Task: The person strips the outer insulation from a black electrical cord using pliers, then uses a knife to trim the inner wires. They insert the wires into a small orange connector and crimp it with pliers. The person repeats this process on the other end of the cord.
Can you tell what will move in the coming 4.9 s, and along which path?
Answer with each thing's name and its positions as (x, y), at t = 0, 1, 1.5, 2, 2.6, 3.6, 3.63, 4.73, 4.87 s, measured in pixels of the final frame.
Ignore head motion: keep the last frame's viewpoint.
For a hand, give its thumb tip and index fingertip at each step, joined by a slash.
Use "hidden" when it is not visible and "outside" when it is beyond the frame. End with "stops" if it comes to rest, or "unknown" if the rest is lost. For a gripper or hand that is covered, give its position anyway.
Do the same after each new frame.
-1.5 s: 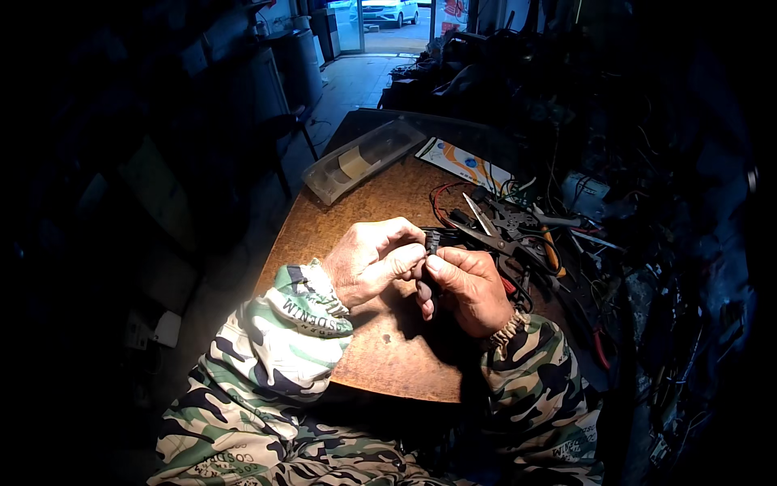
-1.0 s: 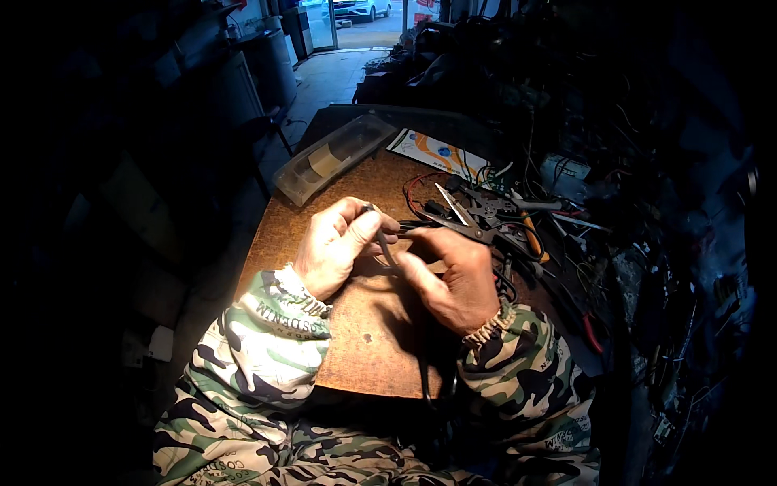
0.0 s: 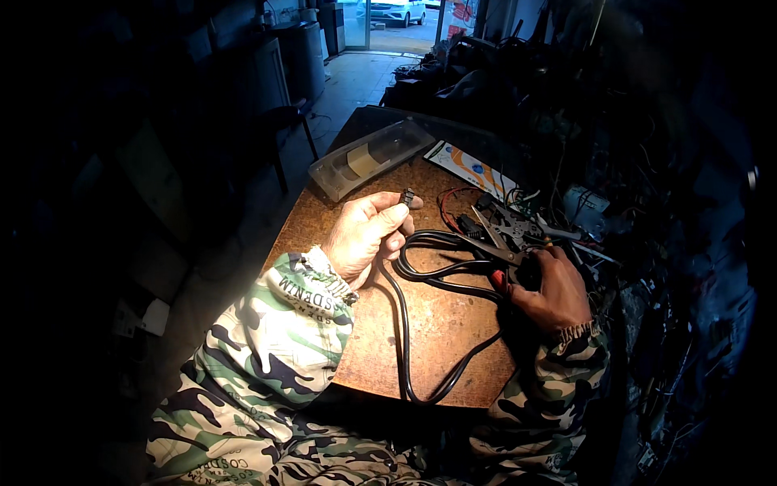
black electrical cord: (402, 295) (403, 296) (403, 289) (406, 292) (409, 288) (399, 295) (399, 295) (376, 308) (373, 308)
large metal scissors: (512, 258) (523, 233) (473, 249) (474, 246) (457, 267) (438, 271) (437, 271) (436, 279) (436, 280)
small black ribbed cord sleeve: (407, 198) (410, 193) (403, 189) (408, 195) (401, 183) stops
left hand: (407, 205)/(418, 204) (408, 200)/(417, 213) (394, 198)/(409, 203) (403, 201)/(405, 210) (394, 190)/(410, 198) (398, 200)/(407, 180) (398, 201)/(406, 181) (398, 202)/(404, 175) (394, 203)/(400, 176)
right hand: (514, 284)/(539, 256) (523, 265)/(538, 246) (478, 277)/(500, 252) (477, 278)/(501, 250) (472, 289)/(443, 305) (456, 285)/(425, 306) (455, 286)/(424, 306) (432, 303)/(437, 325) (427, 300)/(435, 319)

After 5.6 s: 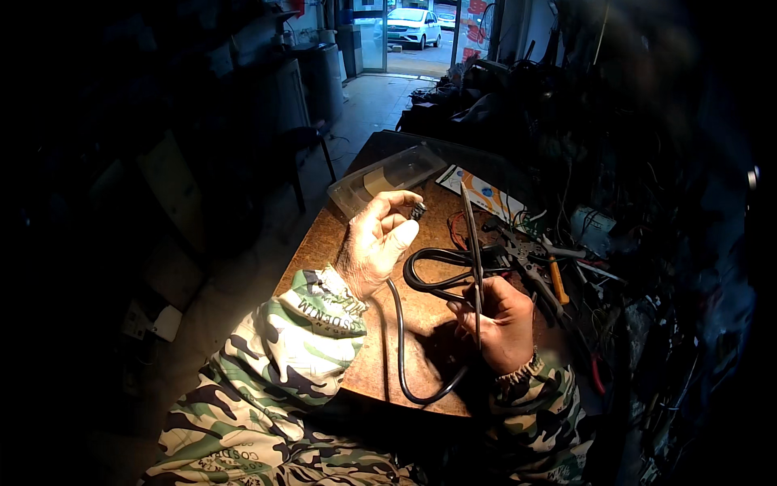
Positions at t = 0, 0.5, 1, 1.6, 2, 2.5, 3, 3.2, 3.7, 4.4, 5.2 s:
black electrical cord: (399, 310) (420, 371) (429, 384) (451, 321) (454, 321) (436, 255) (430, 288) (429, 287) (430, 291) (424, 294) (431, 295)
large metal scissors: (477, 270) (454, 244) (463, 252) (470, 245) (472, 247) (421, 280) (388, 331) (375, 345) (369, 352) (351, 363) (357, 340)
small black ribbed cord sleeve: (416, 213) (440, 230) (444, 241) (443, 254) (449, 259) hidden hidden hidden hidden hidden hidden
left hand: (415, 218)/(423, 206) (435, 240)/(450, 228) (447, 255)/(442, 245) (434, 254)/(441, 246) (436, 261)/(450, 243) (415, 311)/(429, 299) (388, 366)/(416, 353) (386, 373)/(383, 361) (379, 375)/(379, 371) (346, 399)/(339, 379) (374, 385)/(372, 354)
right hand: (455, 302)/(468, 300) (432, 271)/(452, 256) (431, 279)/(443, 265) (446, 275)/(442, 273) (450, 278)/(443, 278) (423, 313)/(427, 304) (398, 371)/(398, 356) (390, 380)/(389, 365) (399, 374)/(395, 356) (379, 383)/(386, 378) (384, 365)/(390, 347)

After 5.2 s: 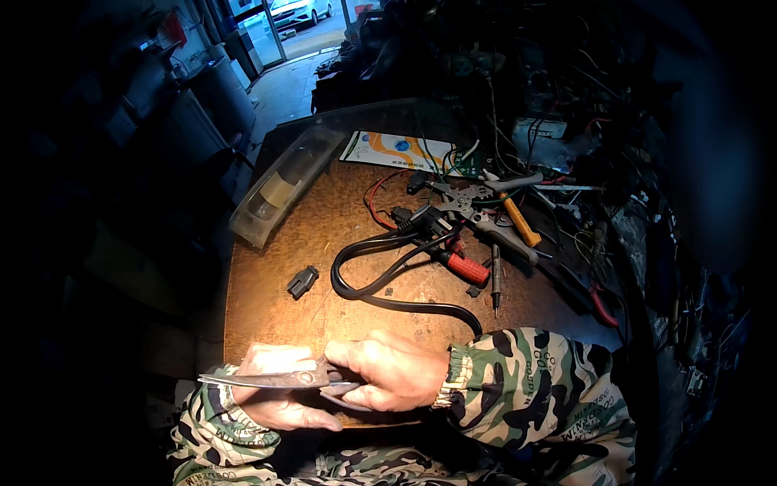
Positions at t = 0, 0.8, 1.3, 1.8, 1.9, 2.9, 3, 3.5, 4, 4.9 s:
black electrical cord: (367, 298) (367, 298) (366, 298) (371, 300) (374, 298) (393, 332) (381, 326) (372, 299) (388, 297) (411, 267)
large metal scissors: (306, 379) (292, 397) (296, 397) (329, 353) (336, 381) (431, 362) (385, 353) (415, 257) (411, 261) (426, 241)
left hand: (342, 419)/(330, 385) (310, 414)/(291, 400) (320, 425)/(319, 398) (355, 389)/(357, 368) (358, 406)/(373, 383) (296, 417)/(292, 412) (286, 395)/(281, 391) (163, 340)/(167, 329) (230, 325)/(213, 316) (411, 265)/(424, 256)
right hand: (345, 394)/(343, 372) (339, 409)/(335, 390) (334, 415)/(331, 398) (347, 391)/(357, 367) (365, 407)/(360, 387) (423, 365)/(415, 365) (416, 360)/(424, 349) (413, 310)/(419, 300) (415, 317)/(422, 295) (412, 287)/(416, 266)

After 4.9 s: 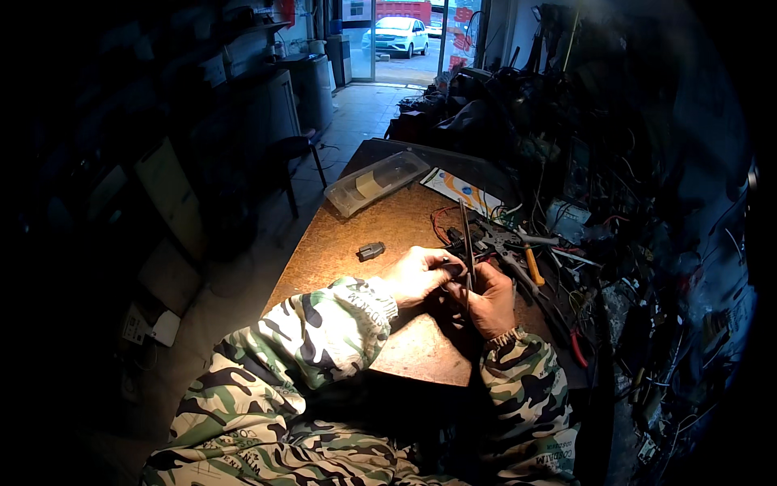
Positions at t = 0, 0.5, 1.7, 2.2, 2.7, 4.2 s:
black electrical cord: (454, 272) (442, 295) (386, 309) (400, 322) (382, 306) (393, 318)
large metal scissors: (470, 258) (469, 270) (453, 248) (460, 254) (445, 266) (445, 266)
left hand: (455, 271)/(464, 269) (439, 233)/(439, 235) (405, 238)/(405, 224) (430, 277)/(434, 246) (396, 227)/(398, 219) (413, 254)/(414, 243)
right hand: (451, 285)/(457, 273) (448, 294)/(454, 285) (441, 269)/(441, 276) (452, 262)/(432, 270) (425, 284)/(449, 277) (425, 281)/(452, 282)

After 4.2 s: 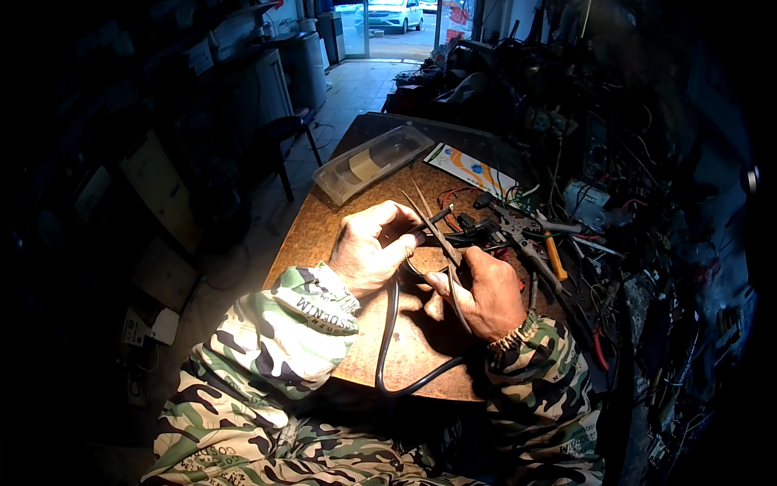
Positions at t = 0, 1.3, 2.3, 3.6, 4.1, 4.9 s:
black electrical cord: (391, 318) (381, 336) (353, 350) (353, 375) (352, 373) (374, 373)
large metal scissors: (453, 255) (443, 267) (443, 281) (446, 271) (446, 289) (469, 254)
left hand: (414, 240)/(416, 227) (406, 253)/(419, 248) (398, 281)/(411, 273) (406, 275)/(407, 257) (392, 289)/(399, 296) (420, 248)/(420, 245)
right hand: (430, 274)/(461, 274) (431, 294)/(465, 279) (435, 310)/(465, 284) (436, 304)/(466, 288) (441, 325)/(458, 296) (455, 278)/(471, 275)

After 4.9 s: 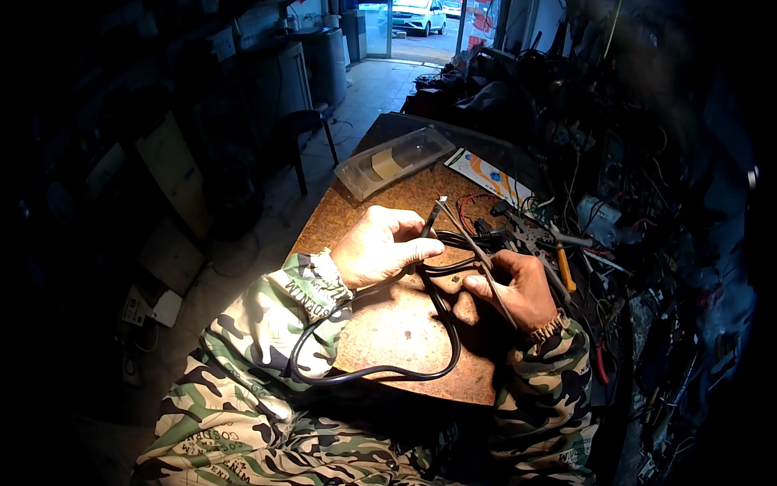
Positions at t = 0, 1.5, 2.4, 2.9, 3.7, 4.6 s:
black electrical cord: (382, 368) (407, 368) (437, 372) (424, 369) (384, 385) (383, 400)
large metal scissors: (483, 258) (508, 245) (465, 265) stops
grey-handled wire stripper pliers: (532, 237) (532, 237) (532, 237) (532, 237) (530, 215) (472, 227)
left hand: (438, 248)/(437, 245) (418, 237)/(419, 229) (415, 247)/(414, 244) (417, 246)/(430, 237) (419, 240)/(435, 234) (423, 228)/(429, 237)
right hand: (468, 280)/(484, 279) (491, 270)/(511, 269) (512, 278)/(535, 254) (541, 277)/(573, 234) (514, 258)/(513, 231) (481, 278)/(502, 221)

